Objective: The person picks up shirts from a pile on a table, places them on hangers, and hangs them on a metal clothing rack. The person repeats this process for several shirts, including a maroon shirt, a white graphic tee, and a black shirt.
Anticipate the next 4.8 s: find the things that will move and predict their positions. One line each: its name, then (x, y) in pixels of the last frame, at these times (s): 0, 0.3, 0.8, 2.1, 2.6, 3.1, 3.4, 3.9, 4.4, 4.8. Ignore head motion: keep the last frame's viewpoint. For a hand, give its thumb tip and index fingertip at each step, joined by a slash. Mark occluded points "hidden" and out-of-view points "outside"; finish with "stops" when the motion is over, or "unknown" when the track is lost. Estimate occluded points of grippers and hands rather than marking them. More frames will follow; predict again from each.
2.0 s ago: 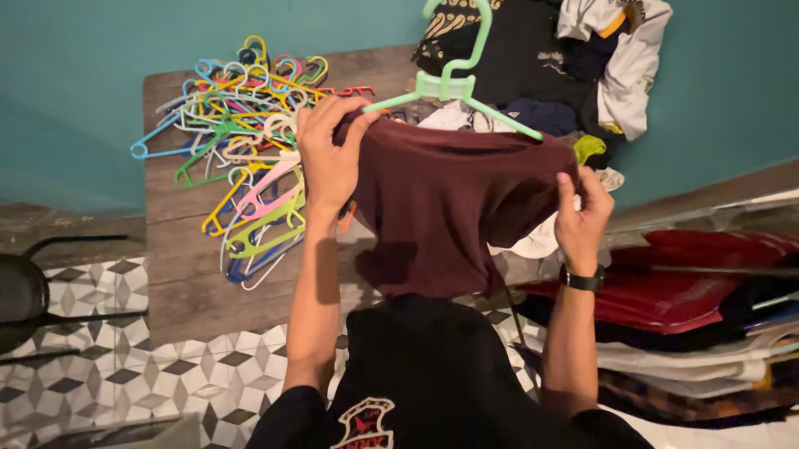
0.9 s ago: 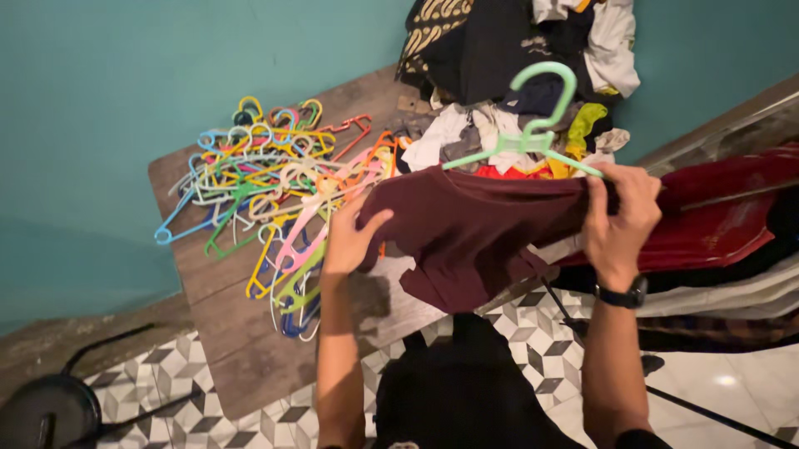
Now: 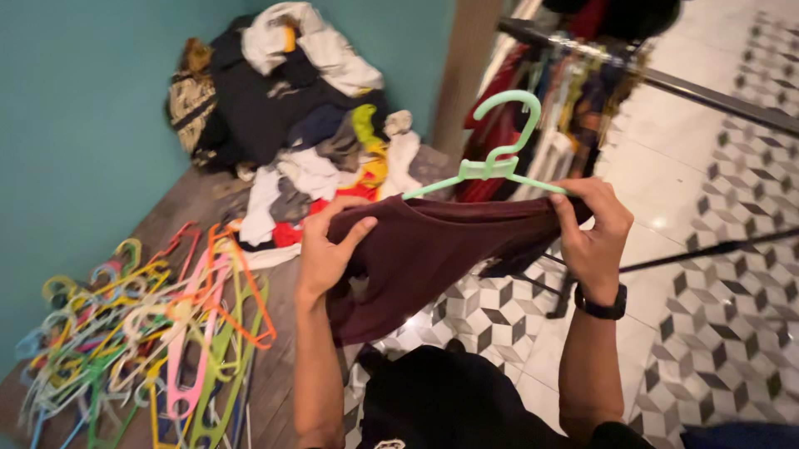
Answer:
maroon shirt: (431, 256) (550, 256) (669, 278) (592, 207) (612, 222) (663, 242) (669, 246) (646, 228) (663, 206) (674, 176)
mint green hanger: (489, 168) (621, 188) (731, 228) (638, 180) (644, 186) (685, 205) (689, 208) (659, 185) (667, 165) (670, 137)
left hand: (374, 220)/(368, 208) (500, 223)/(490, 216) (608, 234)/(599, 223) (562, 187)/(560, 186) (576, 196)/(569, 196) (619, 225)/(611, 225) (630, 235)/(620, 229) (609, 225)/(615, 204) (634, 210)/(642, 189) (657, 182)/(659, 162)
right hand: (553, 192)/(559, 186) (677, 225)/(684, 219) (775, 273)/(790, 272) (669, 196)/(688, 175) (694, 205)/(699, 191) (733, 221)/(740, 210) (734, 223)/(740, 214) (696, 201)/(700, 194) (695, 177)/(696, 170) (701, 144)/(698, 135)

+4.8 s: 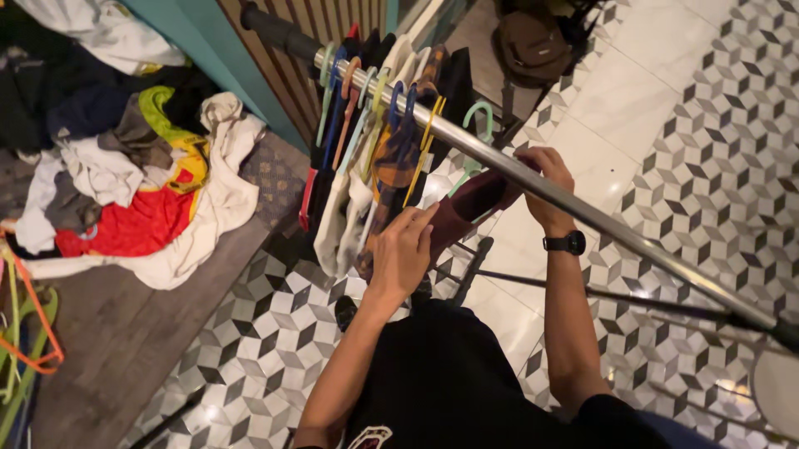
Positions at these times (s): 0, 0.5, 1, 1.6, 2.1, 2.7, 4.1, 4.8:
maroon shirt: (468, 210) (484, 168) (469, 163) (462, 172) (460, 175) (456, 173) (491, 178) (447, 230)
mint green hanger: (474, 162) (492, 110) (466, 125) (466, 134) (463, 135) (459, 129) (504, 145) (504, 145)
left hand: (430, 225)/(437, 201) (455, 198)/(455, 177) (449, 203)/(441, 188) (437, 208)/(432, 193) (436, 208)/(432, 194) (425, 223)/(419, 213) (458, 252)/(449, 239) (388, 314)/(362, 291)
right hand: (521, 167)/(520, 155) (528, 102)/(531, 90) (494, 94)/(494, 82) (489, 101)/(485, 91) (485, 102)/(481, 91) (481, 106)/(476, 87) (468, 240)/(464, 208) (442, 259)/(441, 234)

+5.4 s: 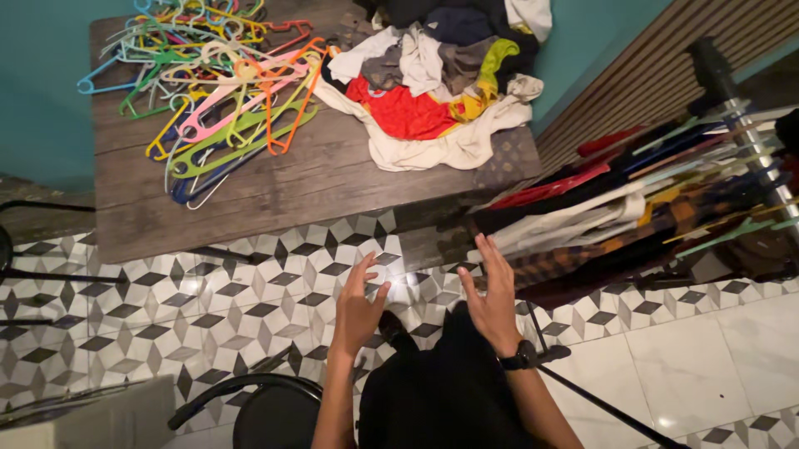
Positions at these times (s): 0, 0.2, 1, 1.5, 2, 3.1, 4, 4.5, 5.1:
white graphic tee with yellow collar: (529, 15) (529, 15) (529, 15) (529, 15) (529, 15) (478, 8) (380, 80) (362, 118) (350, 145)
charcoal black shirt: hidden hidden outside outside outside outside outside (434, 61) (420, 54)
left hand: (388, 284)/(372, 252) (361, 280)/(344, 253) (356, 184)/(340, 158) (378, 130)/(366, 103) (361, 130)/(352, 105) outside (330, 95)/(327, 97) (328, 156)/(322, 150) (345, 177)/(321, 145)
right hand: (461, 270)/(479, 236) (437, 260)/(456, 225) (426, 147)/(447, 116) (425, 97)/(447, 71) (418, 98)/(440, 65) (430, 106)/(455, 85) (410, 92)/(428, 78) (464, 31)/(449, 32) (421, 58)/(441, 62)

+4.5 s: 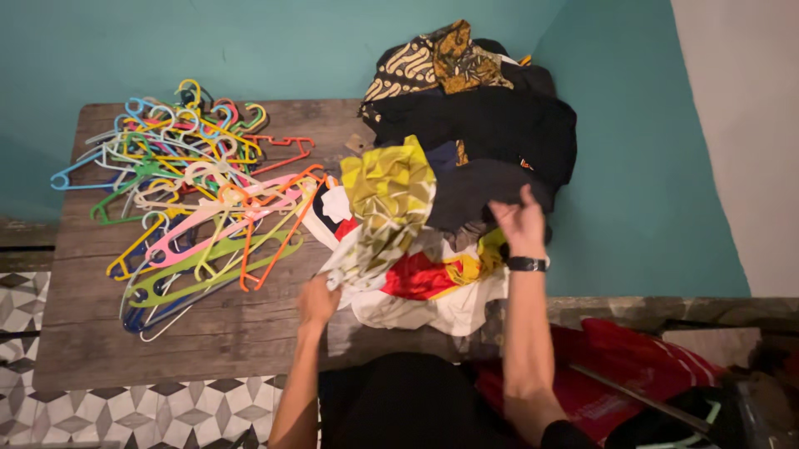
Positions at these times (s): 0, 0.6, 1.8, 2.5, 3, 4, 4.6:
white graphic tee with yellow collar: (381, 212) (363, 241) (349, 296) (356, 297) (285, 321) (274, 322) (265, 336)
charcoal black shirt: (481, 193) (470, 205) (447, 198) stops
left hand: (340, 285)/(334, 273) (357, 312)/(333, 269) (330, 289)/(314, 266) (318, 311)/(288, 292) (247, 346)/(252, 328) (193, 322)/(177, 316) (177, 367)/(180, 346)
right hand: (526, 178)/(506, 171) (475, 222)/(496, 226) (378, 344)/(374, 290) (378, 295)/(374, 294) (234, 378)/(253, 325) (309, 334)/(312, 333) (278, 358)/(288, 324)

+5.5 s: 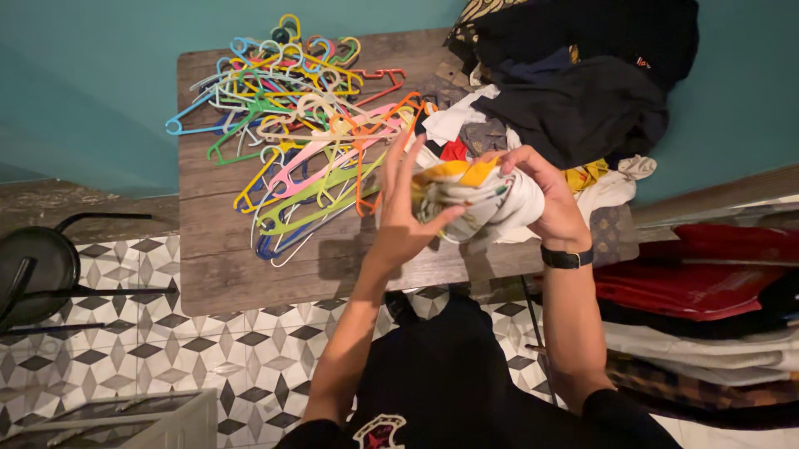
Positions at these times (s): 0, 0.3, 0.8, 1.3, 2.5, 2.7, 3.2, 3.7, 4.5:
white graphic tee with yellow collar: (474, 200) (454, 214) (459, 220) (466, 222) (446, 205) (440, 185) (448, 177) (442, 179) (453, 180)
left hand: (455, 209)/(422, 149) (452, 176)/(434, 162) (426, 192)/(409, 175) (390, 185)/(395, 181) (376, 188)/(373, 192) (379, 157)/(374, 162) (411, 222)/(402, 199) (412, 250)/(409, 220) (426, 253)/(428, 219)
right hand: (503, 184)/(505, 169) (506, 166)/(504, 153) (526, 179)/(519, 169) (554, 166)/(551, 163) (519, 164)/(515, 158) (507, 122)/(505, 119) (498, 181)/(515, 158) (456, 240)/(456, 251) (528, 256)/(548, 245)

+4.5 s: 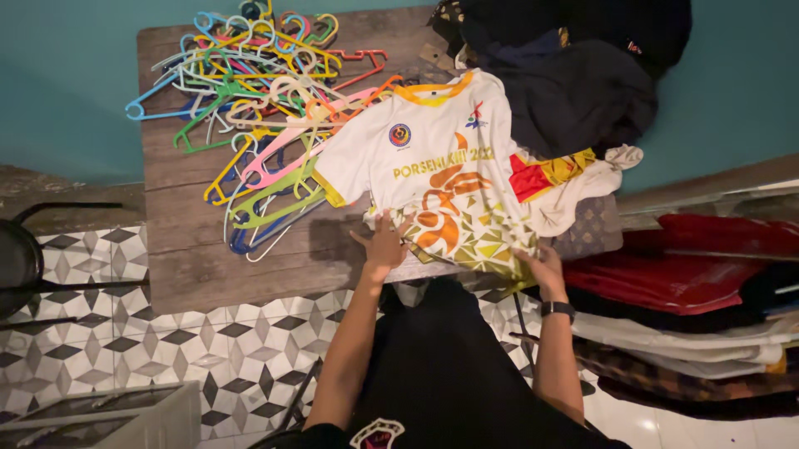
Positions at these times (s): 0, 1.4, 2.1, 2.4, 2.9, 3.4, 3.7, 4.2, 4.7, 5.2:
white graphic tee with yellow collar: (437, 172) (455, 187) (445, 195) (440, 189) (449, 187) (439, 178) (434, 175) (439, 172) (447, 176) (445, 172)
left hand: (411, 246)/(413, 212) (414, 247)/(408, 247) (379, 277)/(369, 288) (382, 276)/(352, 290) (408, 244)/(381, 225) (384, 210)/(375, 184) (383, 203)/(370, 177) (382, 206)/(367, 181) (383, 206)/(368, 181) (359, 159)/(341, 139)
right hand: (512, 247)/(531, 236) (543, 266)/(540, 248) (536, 287)/(536, 271) (538, 276)/(536, 265) (530, 171)/(530, 159) (492, 155)/(511, 143) (480, 158)/(490, 154) (519, 140)/(522, 136) (528, 150)/(566, 119) (443, 200)/(485, 159)

